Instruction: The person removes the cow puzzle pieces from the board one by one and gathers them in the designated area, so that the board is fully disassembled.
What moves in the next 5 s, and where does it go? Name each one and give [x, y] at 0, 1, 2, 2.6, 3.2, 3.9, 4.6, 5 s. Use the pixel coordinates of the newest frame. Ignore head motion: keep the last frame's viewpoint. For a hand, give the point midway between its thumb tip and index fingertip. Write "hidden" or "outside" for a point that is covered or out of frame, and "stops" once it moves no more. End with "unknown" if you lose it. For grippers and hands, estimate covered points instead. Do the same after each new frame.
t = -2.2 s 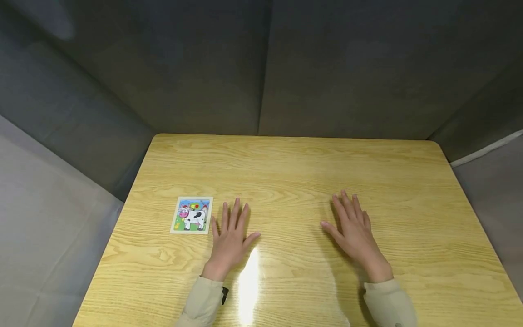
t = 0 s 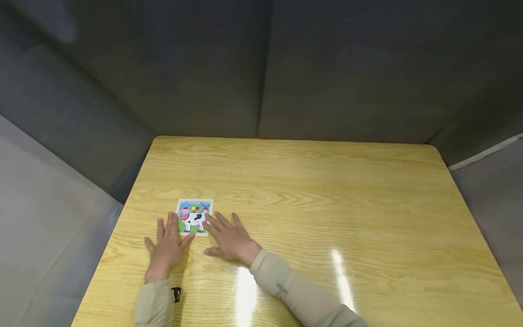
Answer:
square cow puzzle board: [195, 218] [214, 214] hidden [249, 208] [258, 208] [267, 209] stops
left hand: [193, 222] [213, 217] unknown
right hand: [212, 235] [231, 231] unknown

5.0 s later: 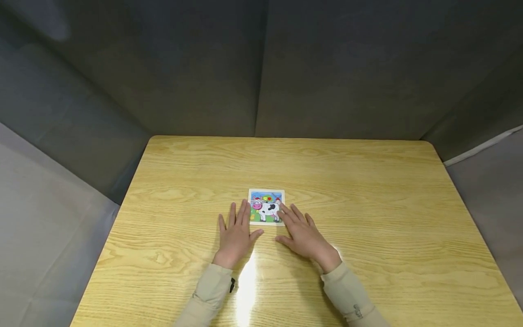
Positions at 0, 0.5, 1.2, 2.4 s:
right hand: [284, 222] [286, 211] [271, 192] [265, 188]

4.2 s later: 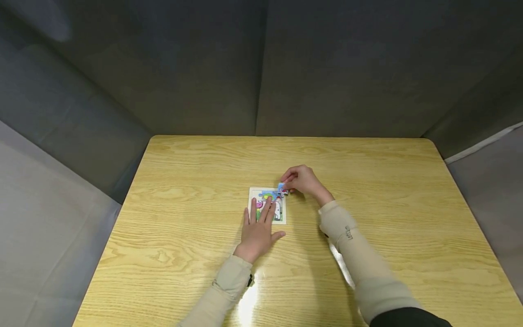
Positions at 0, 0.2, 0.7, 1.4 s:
blue puzzle piece with cow's ear: [281, 189] [290, 191] [299, 194] [301, 196]
right hand: [289, 183] [297, 186] [306, 189] [307, 191]

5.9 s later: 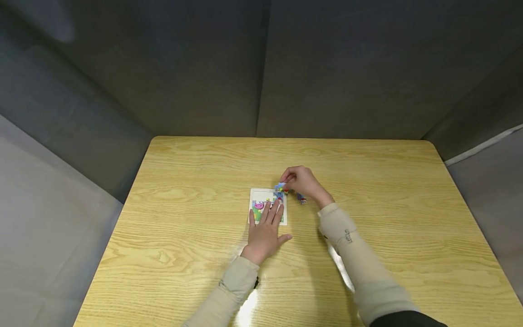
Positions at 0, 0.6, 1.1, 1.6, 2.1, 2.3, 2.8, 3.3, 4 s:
blue puzzle piece with yellow and red spots: [280, 188] [310, 192] [316, 196] stops
right hand: [290, 184] [318, 188] [322, 194] [321, 194] [307, 188] [294, 190] [287, 191] stops

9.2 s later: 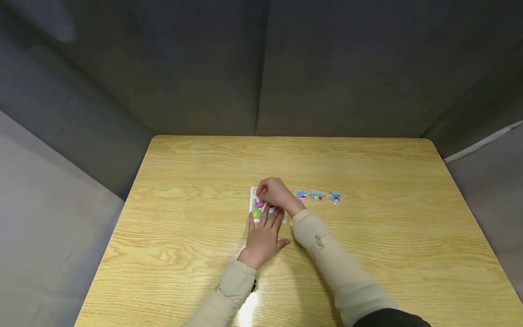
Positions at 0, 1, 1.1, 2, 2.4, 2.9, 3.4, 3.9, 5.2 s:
puzzle piece with pink cow snout: [258, 203] [258, 204] [258, 204] [257, 204] [261, 201] [282, 195] [300, 203] [303, 206] hidden
right hand: [266, 196] [264, 198] [264, 199] [262, 199] [268, 195] [290, 190] [305, 198] [309, 202] [281, 196]

